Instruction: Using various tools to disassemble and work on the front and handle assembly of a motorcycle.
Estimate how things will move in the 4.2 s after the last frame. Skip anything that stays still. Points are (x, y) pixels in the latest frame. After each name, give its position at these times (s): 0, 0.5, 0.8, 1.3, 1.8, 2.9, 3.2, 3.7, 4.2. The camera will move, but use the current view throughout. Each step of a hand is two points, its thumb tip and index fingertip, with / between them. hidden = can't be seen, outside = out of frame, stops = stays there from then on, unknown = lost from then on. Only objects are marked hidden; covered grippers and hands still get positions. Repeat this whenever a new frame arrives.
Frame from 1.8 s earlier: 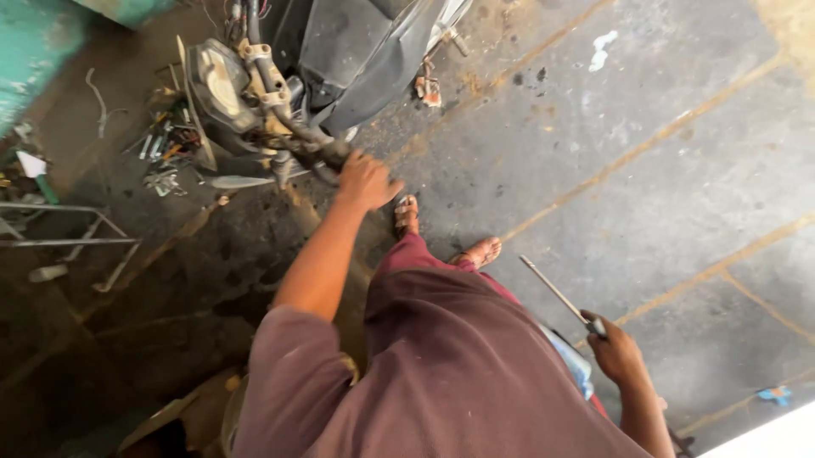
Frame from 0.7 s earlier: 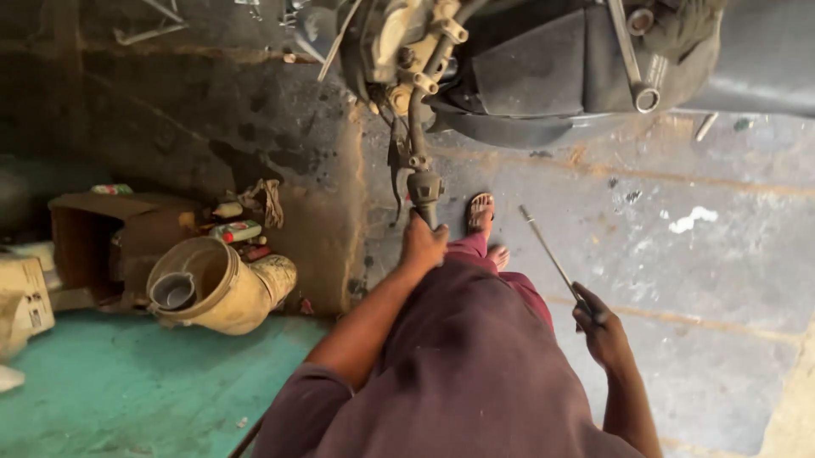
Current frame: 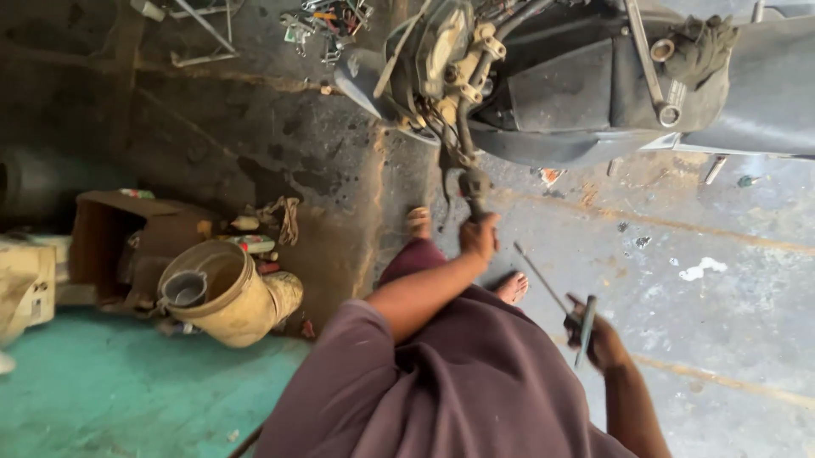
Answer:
T-handle socket wrench: (553, 293) (418, 224) (402, 196) (400, 189) (402, 173) stops
left hand: (494, 213)/(493, 224) (404, 184)/(396, 185) (428, 128)/(425, 148) (440, 131)/(440, 149) (433, 125)/(427, 147) (419, 154)/(404, 168) (339, 241)/(359, 240) (355, 232)/(354, 228) (358, 227)/(357, 221)
right hand: (578, 310)/(566, 296) (401, 253)/(404, 253) (377, 237)/(383, 229) (367, 226)/(378, 216) (371, 203)/(376, 203) (383, 218)/(385, 218) (376, 214)/(386, 211) (367, 230)/(373, 229) (359, 223)/(384, 229)

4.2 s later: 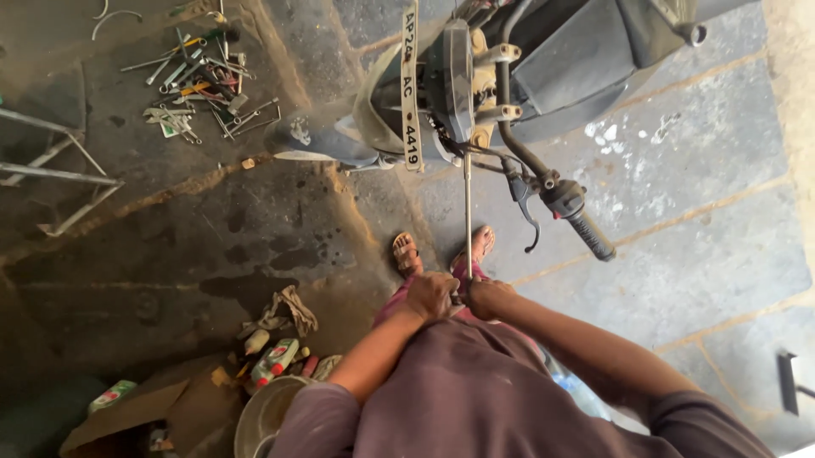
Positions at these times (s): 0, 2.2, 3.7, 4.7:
left hand: (463, 303)/(454, 296) (468, 296)/(479, 307) (427, 335)/(437, 340) (432, 342)/(439, 348)
right hand: (458, 297)/(477, 284) (472, 276)/(458, 271) (464, 285)/(450, 277) (464, 290)/(454, 282)

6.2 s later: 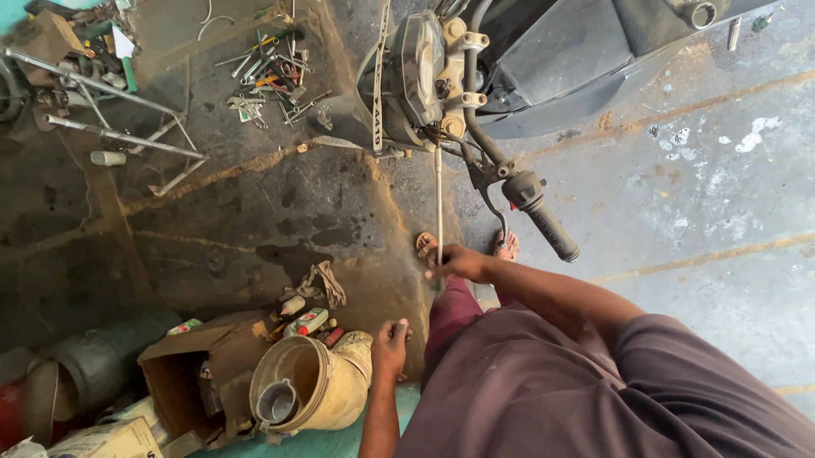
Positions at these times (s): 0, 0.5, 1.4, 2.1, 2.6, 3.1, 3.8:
T-handle socket wrench: (439, 216) (441, 222) (485, 250) (612, 211) (587, 183) (545, 193) (713, 260)
motorcycle handlebar and front assembly: (469, 70) (469, 70) (469, 70) (476, 74) (472, 67) (492, 74) (474, 98)
left hand: (403, 321)/(406, 329) (403, 232)/(400, 227) (435, 159)/(434, 143) (470, 234)/(463, 223) (510, 244)/(509, 238) (563, 214)/(547, 213) (563, 227)/(530, 205)
right hand: (432, 277)/(428, 267) (431, 265)/(429, 263) (489, 281)/(487, 284) (585, 220)/(572, 234) (565, 201)/(549, 214) (546, 224)/(537, 233) (709, 289)/(707, 284)

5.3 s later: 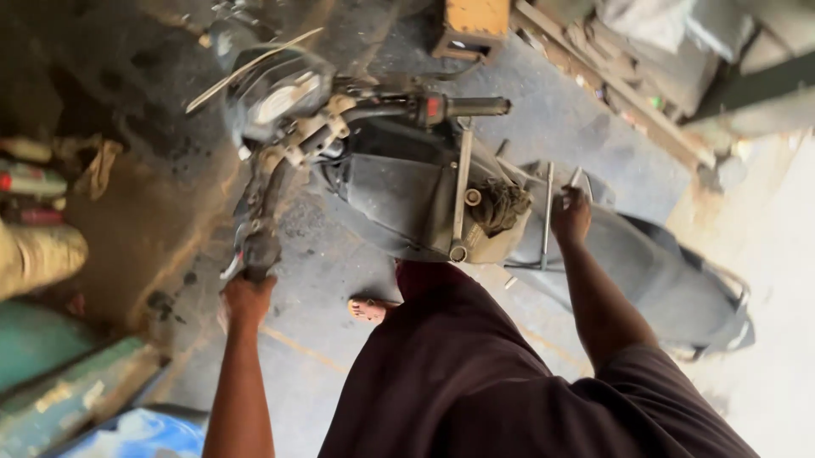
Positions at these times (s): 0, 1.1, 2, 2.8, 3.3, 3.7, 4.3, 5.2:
left hand: (277, 276)/(258, 270) (285, 286)/(270, 286) (281, 287)/(267, 288) stops
right hand: (558, 195)/(565, 188) (457, 64)/(477, 72) (460, 68)/(475, 81) (465, 71)/(483, 83) (467, 75)/(485, 86) (469, 71)/(485, 83) (469, 74)/(484, 86) (473, 77)/(489, 89)

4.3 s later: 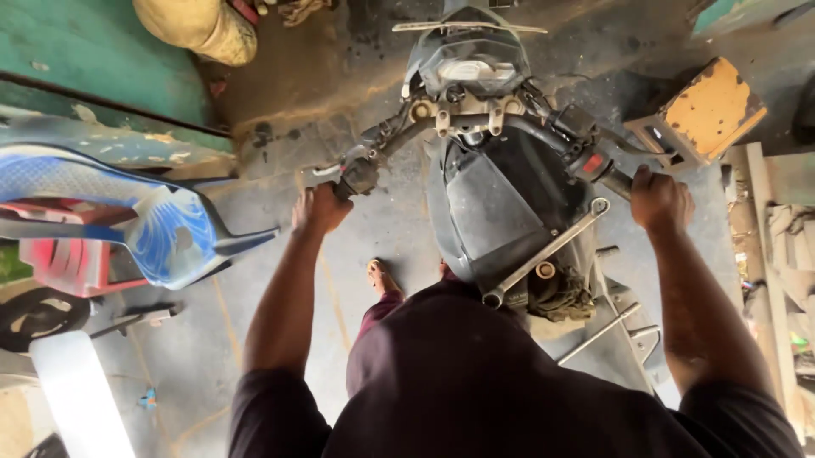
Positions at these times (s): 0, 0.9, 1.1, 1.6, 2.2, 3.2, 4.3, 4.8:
motorcycle handlebar and front assembly: (469, 120) (470, 114) (468, 116) (475, 111) (472, 110) (473, 103) (473, 110) (470, 117)
left hand: (348, 200)/(337, 186) (343, 192)/(336, 184) (342, 190)/(335, 181) (348, 197)/(336, 186) (341, 197)/(330, 185) (332, 180)/(316, 166) (329, 171)/(317, 169) (338, 183)/(328, 182)
right hand: (645, 164)/(648, 185) (647, 170)/(650, 191) (642, 174)/(645, 197) (655, 164)/(656, 183) (656, 158)/(659, 177) (664, 150)/(666, 181) (654, 173)/(653, 197) (637, 188)/(631, 205)

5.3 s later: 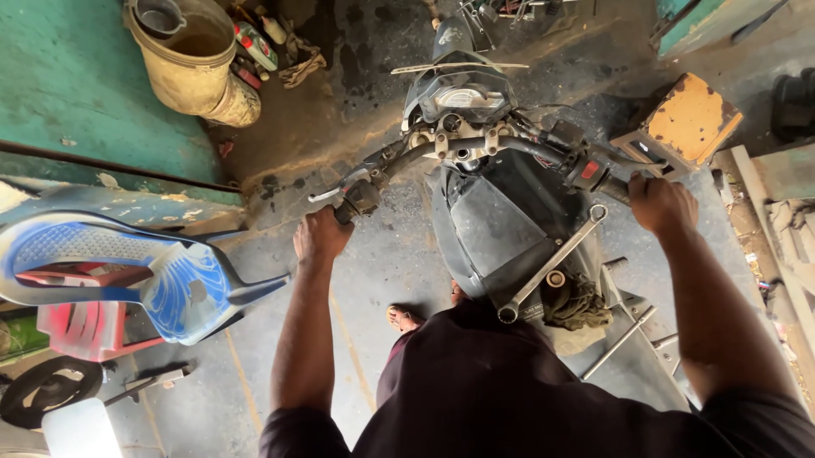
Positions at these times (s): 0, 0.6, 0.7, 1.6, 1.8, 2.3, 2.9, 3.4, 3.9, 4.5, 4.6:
left hand: (347, 224)/(335, 217) (329, 199)/(320, 186) (330, 199)/(320, 187) (309, 246)/(293, 232) (273, 274)/(259, 261) (290, 339)/(288, 320) (349, 309)/(345, 294) (277, 317)/(268, 318) (186, 204)/(184, 207) (182, 106)/(183, 101) (177, 97)/(177, 96)
right hand: (637, 176)/(644, 200) (639, 164)/(651, 183) (640, 168)/(650, 182) (546, 298)/(560, 277) (540, 301)/(552, 282) (535, 314)/(567, 297) (613, 333)/(637, 327) (480, 187)/(485, 172) (332, 106)/(330, 95) outside outside

